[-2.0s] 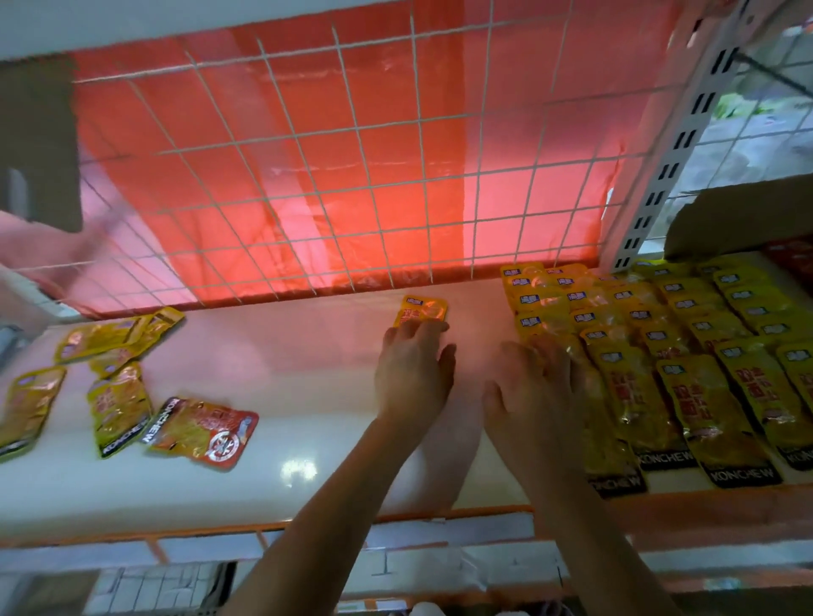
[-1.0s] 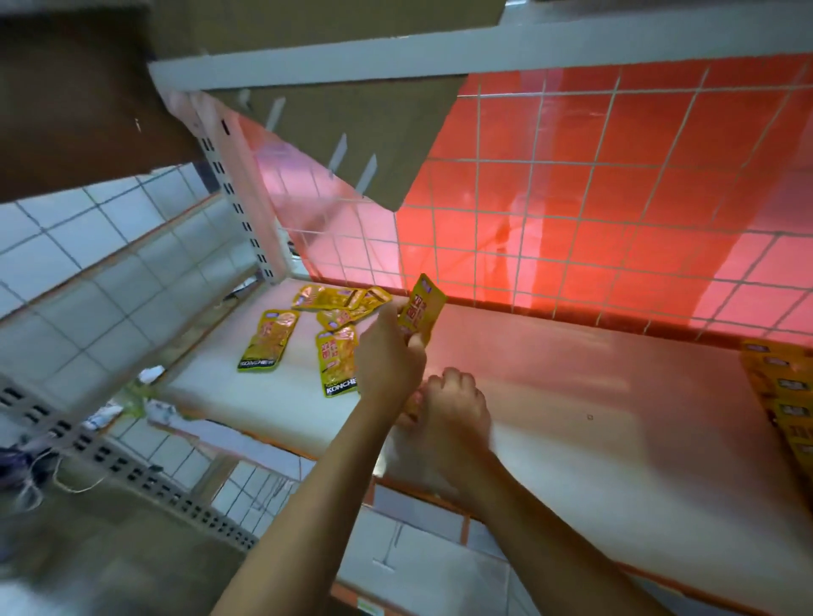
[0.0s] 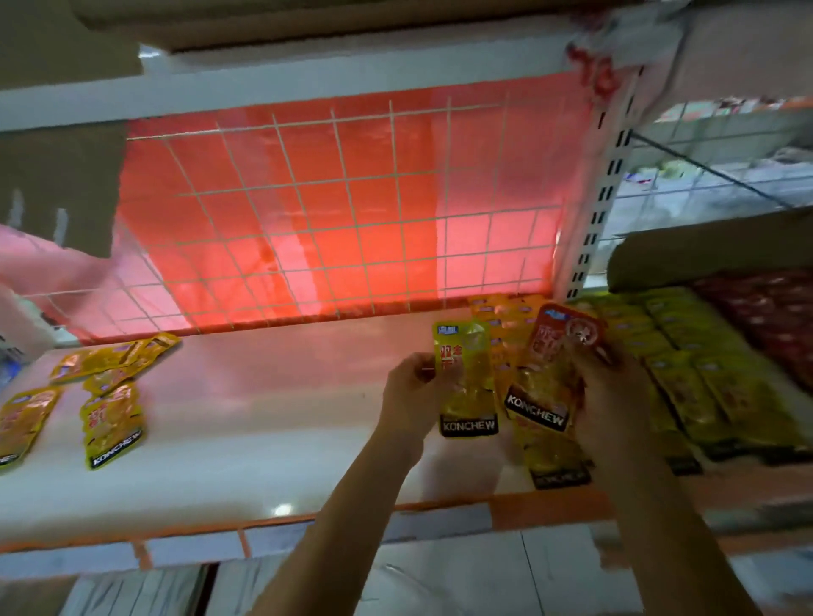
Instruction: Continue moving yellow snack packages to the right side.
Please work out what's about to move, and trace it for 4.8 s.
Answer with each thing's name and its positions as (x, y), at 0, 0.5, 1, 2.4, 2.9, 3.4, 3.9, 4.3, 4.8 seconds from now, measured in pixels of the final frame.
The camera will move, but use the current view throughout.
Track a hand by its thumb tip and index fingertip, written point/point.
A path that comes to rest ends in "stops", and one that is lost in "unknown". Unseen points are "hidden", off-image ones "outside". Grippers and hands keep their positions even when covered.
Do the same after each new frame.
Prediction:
yellow snack packet: (465, 378) (555, 418) (584, 420) stops
red snack packet: (553, 368) (662, 399) (709, 413) outside outside outside outside outside outside
left hand: (459, 371)/(455, 368) (548, 421)/(535, 399) (579, 418)/(558, 397) outside outside outside outside outside outside
right hand: (564, 336)/(563, 323) (659, 370)/(663, 355) (701, 396)/(711, 374) outside outside outside outside outside outside

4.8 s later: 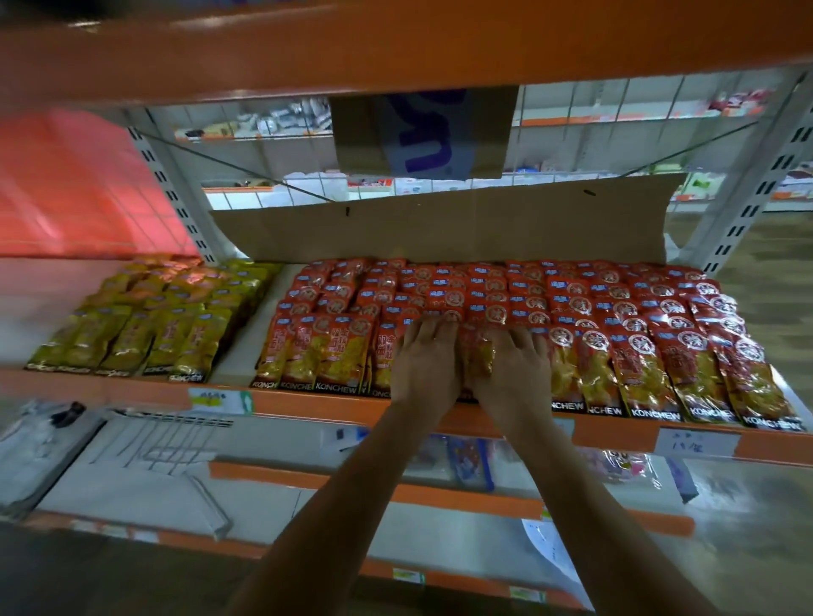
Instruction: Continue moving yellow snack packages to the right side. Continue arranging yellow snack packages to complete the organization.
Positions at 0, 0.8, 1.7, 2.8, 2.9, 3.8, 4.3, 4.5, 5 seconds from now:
yellow snack packet: hidden outside outside outside outside outside (104, 276) (120, 277) (100, 261)
yellow snack packet: outside outside outside outside outside outside (84, 268) (91, 264) (75, 256)
left hand: (453, 356)/(453, 315) (144, 339)/(152, 316) outside outside outside outside (96, 285)/(103, 275) (106, 278)/(119, 274) (93, 259)/(94, 241)
right hand: (477, 367)/(485, 331) (160, 351)/(173, 332) outside outside outside outside/(25, 265) (96, 268)/(126, 254) (105, 264)/(133, 249) (89, 254)/(119, 241)

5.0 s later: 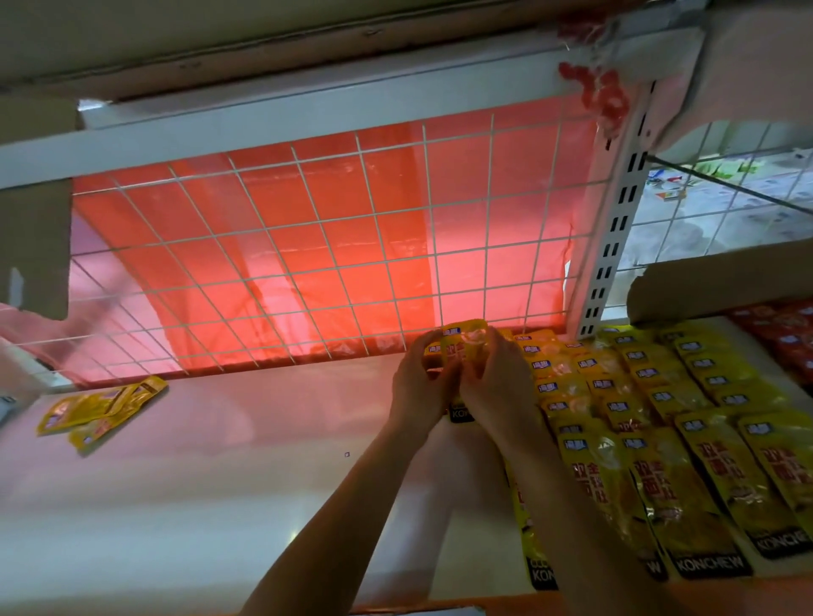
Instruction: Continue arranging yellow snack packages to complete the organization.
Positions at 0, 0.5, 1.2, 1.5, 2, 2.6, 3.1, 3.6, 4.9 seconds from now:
yellow snack packet: (464, 362) (461, 389) (442, 390) stops
yellow snack packet: (79, 409) (79, 409) (79, 409) (79, 409) (78, 412) (163, 425) (306, 405) (447, 423) (457, 408)
yellow snack packet: (119, 414) (119, 414) (119, 414) (119, 414) (127, 406) (174, 425) (340, 437) (491, 420) (474, 459)
left hand: (455, 360)/(444, 332) (453, 377)/(445, 364) (295, 387)/(289, 362) (161, 407)/(159, 382) (114, 429)/(110, 393) (150, 433)/(163, 416) (298, 396)/(310, 388) (435, 406)/(431, 399) (459, 413)/(449, 395)
right hand: (466, 355)/(486, 326) (472, 365)/(482, 341) (312, 393)/(314, 363) (180, 416)/(182, 389) (124, 445)/(113, 415) (179, 421)/(180, 392) (349, 404)/(349, 421) (503, 391)/(498, 417) (485, 419)/(489, 414)

